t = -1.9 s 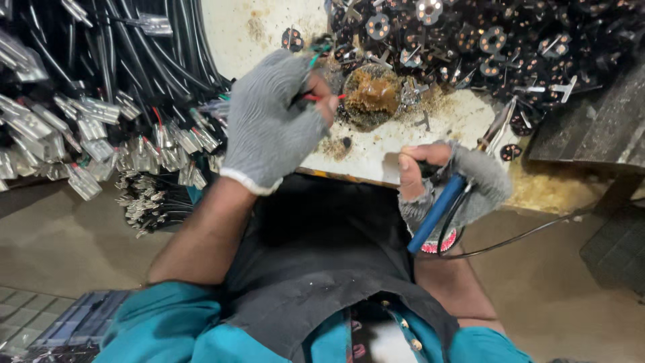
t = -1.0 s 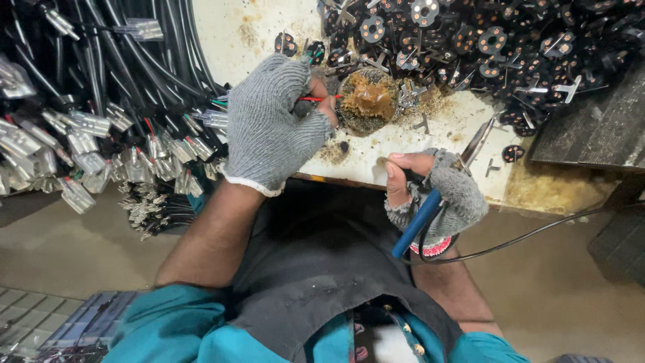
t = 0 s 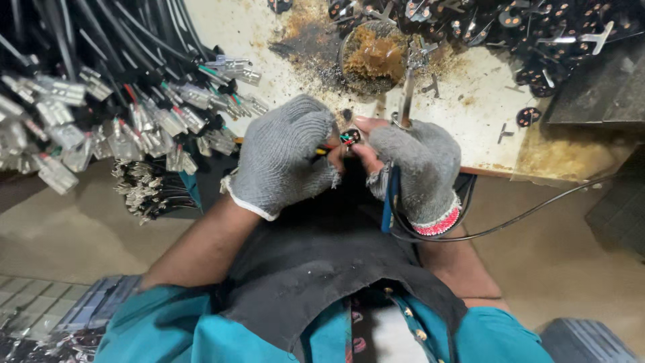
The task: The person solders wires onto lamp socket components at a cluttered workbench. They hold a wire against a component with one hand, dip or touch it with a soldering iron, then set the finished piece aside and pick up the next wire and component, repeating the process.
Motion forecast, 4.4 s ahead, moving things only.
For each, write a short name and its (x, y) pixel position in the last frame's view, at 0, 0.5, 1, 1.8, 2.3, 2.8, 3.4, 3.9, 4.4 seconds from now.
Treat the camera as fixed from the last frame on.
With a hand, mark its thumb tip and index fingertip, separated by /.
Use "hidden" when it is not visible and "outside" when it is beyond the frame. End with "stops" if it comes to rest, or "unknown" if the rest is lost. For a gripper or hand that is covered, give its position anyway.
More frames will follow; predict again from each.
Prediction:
blue-handled soldering iron: (398, 151) (398, 157) (412, 177) (386, 202) (385, 202) (387, 205) (390, 206) (530, 117) (523, 63)
left hand: (339, 161)/(334, 145) (333, 161)/(333, 140) (335, 153)/(334, 144) (339, 149)/(338, 131) (341, 144)/(340, 129) (340, 156)/(337, 136) (342, 149)/(340, 131) (344, 159)/(340, 144) (341, 155)/(338, 138)
right hand: (357, 144)/(362, 134) (364, 156)/(361, 135) (364, 205)/(383, 149) (367, 194)/(378, 212) (371, 187)/(379, 203) (366, 197)/(382, 219) (375, 185)/(384, 205) (480, 91)/(509, 88) (473, 55)/(517, 30)

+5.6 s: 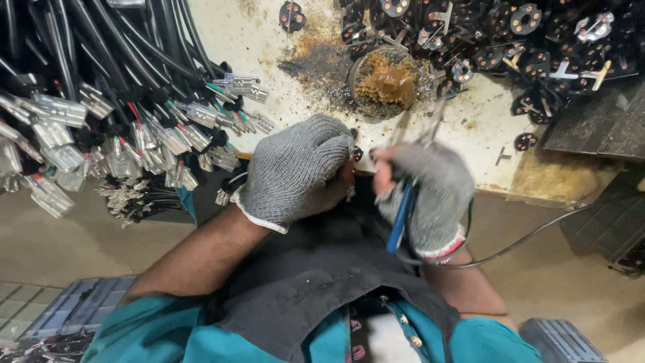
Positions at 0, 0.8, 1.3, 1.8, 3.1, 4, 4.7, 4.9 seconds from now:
blue-handled soldering iron: (415, 176) (415, 177) (449, 186) (430, 172) (466, 205) (417, 211) (439, 208) (442, 210)
black cable with red and green leads: hidden hidden hidden hidden (325, 173) (333, 208) (342, 201) (344, 202)
round black socket disc: (375, 154) (386, 143) (389, 149) stops
left hand: (345, 169)/(343, 153) (345, 163)/(337, 154) (313, 205)/(317, 167) (420, 138)/(450, 91) (281, 212)/(294, 210) (338, 254)/(347, 193) (358, 210)/(348, 203) (357, 214)/(346, 201)
right hand: (379, 162)/(378, 146) (382, 142)/(396, 137) (381, 167)/(397, 131) (410, 130)/(401, 131) (389, 185)/(409, 160) (362, 204)/(356, 196) (375, 203)/(380, 194) (378, 204)/(381, 196)

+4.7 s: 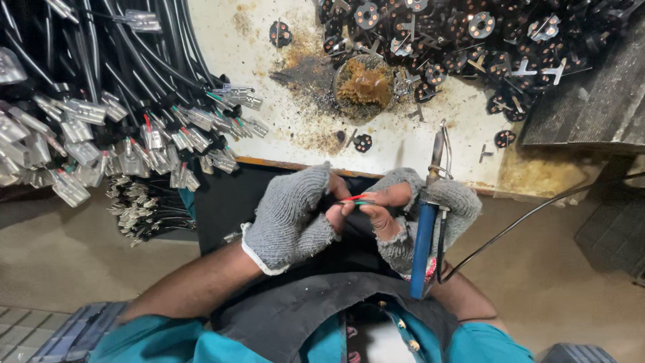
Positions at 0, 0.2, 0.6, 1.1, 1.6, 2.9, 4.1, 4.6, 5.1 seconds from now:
blue-handled soldering iron: (429, 208) (431, 210) (425, 199) (421, 190) (431, 165) (408, 195) (394, 217) (406, 216) (395, 222)
black cable with red and green leads: (335, 203) (337, 203) (332, 200) (332, 193) (291, 105) (336, 167) (341, 167) stops
left hand: (348, 208)/(339, 202) (347, 212)/(337, 200) (349, 212)/(341, 197) (342, 207)/(343, 188) (326, 104)/(308, 99) (348, 176)/(342, 164) stops
right hand: (368, 205)/(372, 197) (371, 206)/(373, 199) (368, 203)/(372, 196) (367, 193)/(371, 193) (387, 143)/(393, 142) (381, 212)/(398, 167) (375, 213)/(372, 195) (386, 205)/(389, 190) (372, 207)/(376, 208)

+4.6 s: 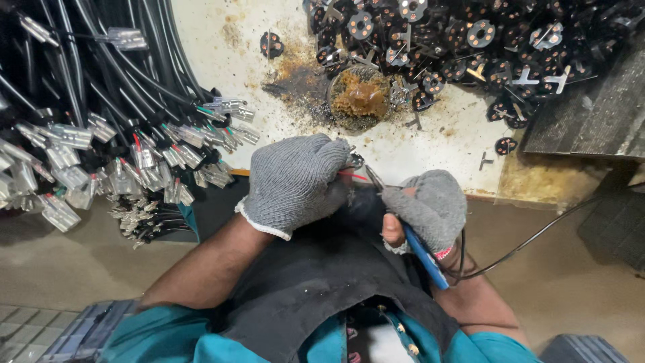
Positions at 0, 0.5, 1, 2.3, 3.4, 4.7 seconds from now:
blue-handled soldering iron: (405, 224) (394, 228) (405, 224) (428, 184) (427, 185) (436, 184)
black cable with red and green leads: (338, 173) (338, 174) (338, 176) (329, 182) (331, 185) (286, 111)
round black socket disc: (355, 160) (355, 160) (357, 160) (351, 159) (356, 151) (314, 60)
left hand: (345, 181)/(340, 169) (347, 182)/(337, 170) (346, 180)/(339, 170) (334, 194)/(340, 174) (346, 195)/(342, 182) (320, 117)/(305, 111)
right hand: (384, 212)/(387, 197) (370, 213)/(375, 214) (381, 209)/(387, 200) (361, 184)/(378, 171) (369, 188)/(420, 165) (390, 159)/(401, 158)

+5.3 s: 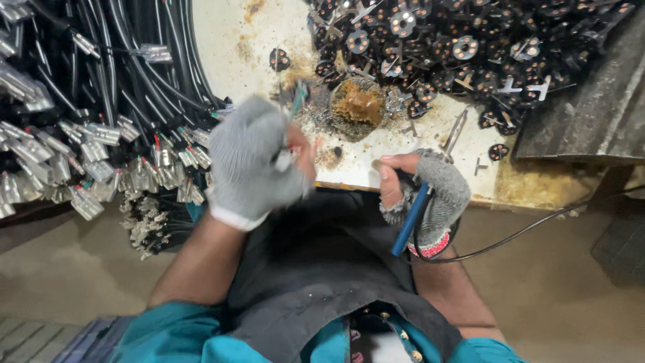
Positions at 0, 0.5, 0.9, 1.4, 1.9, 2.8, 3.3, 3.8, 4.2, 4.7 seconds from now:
blue-handled soldering iron: (426, 187) (412, 199) (382, 187) (386, 191) (384, 189) (390, 231) (382, 234) (385, 233) (391, 230) (382, 234)
black cable with red and green leads: (285, 151) (324, 205) (310, 184) (312, 183) (314, 182) (322, 181) stops
round black socket disc: (300, 91) (354, 186) (340, 169) (342, 170) (342, 167) stops
small flat metal strip: (377, 166) (370, 171) (364, 176) (356, 181) (354, 180) hidden hidden hidden hidden hidden
left hand: (316, 141)/(301, 143) (345, 228)/(335, 219) (328, 186)/(324, 176) (328, 188)/(324, 175) (329, 183)/(327, 173) (335, 181)/(325, 171) stops
right hand: (386, 164)/(390, 162) (367, 190)/(368, 179) (347, 175)/(350, 162) (345, 178)/(356, 160) (346, 182)/(350, 159) (367, 220)/(373, 207) (360, 207)/(368, 220) (366, 220)/(364, 206) (370, 218)/(369, 203) (360, 221)/(356, 213)

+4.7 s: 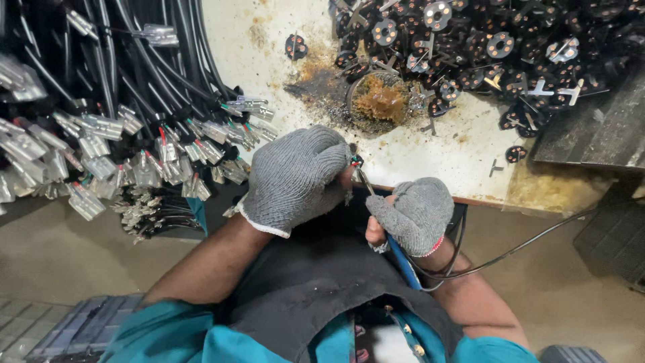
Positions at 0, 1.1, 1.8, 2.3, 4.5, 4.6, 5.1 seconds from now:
blue-handled soldering iron: (389, 230) (403, 240) (494, 118) (430, 165) (410, 181) (419, 152) (403, 181)
round black socket disc: hidden hidden (448, 89) (392, 147) hidden (381, 149) (376, 152)
left hand: (347, 178)/(338, 166) (348, 169)/(340, 160) (345, 164)/(339, 161) (344, 165)/(340, 161) unknown
right hand: (366, 216)/(364, 209) (373, 224)/(386, 199) (435, 102)/(494, 93) (392, 155)/(403, 150) (392, 162)/(390, 143) (387, 167)/(386, 150) (379, 163)/(381, 162)

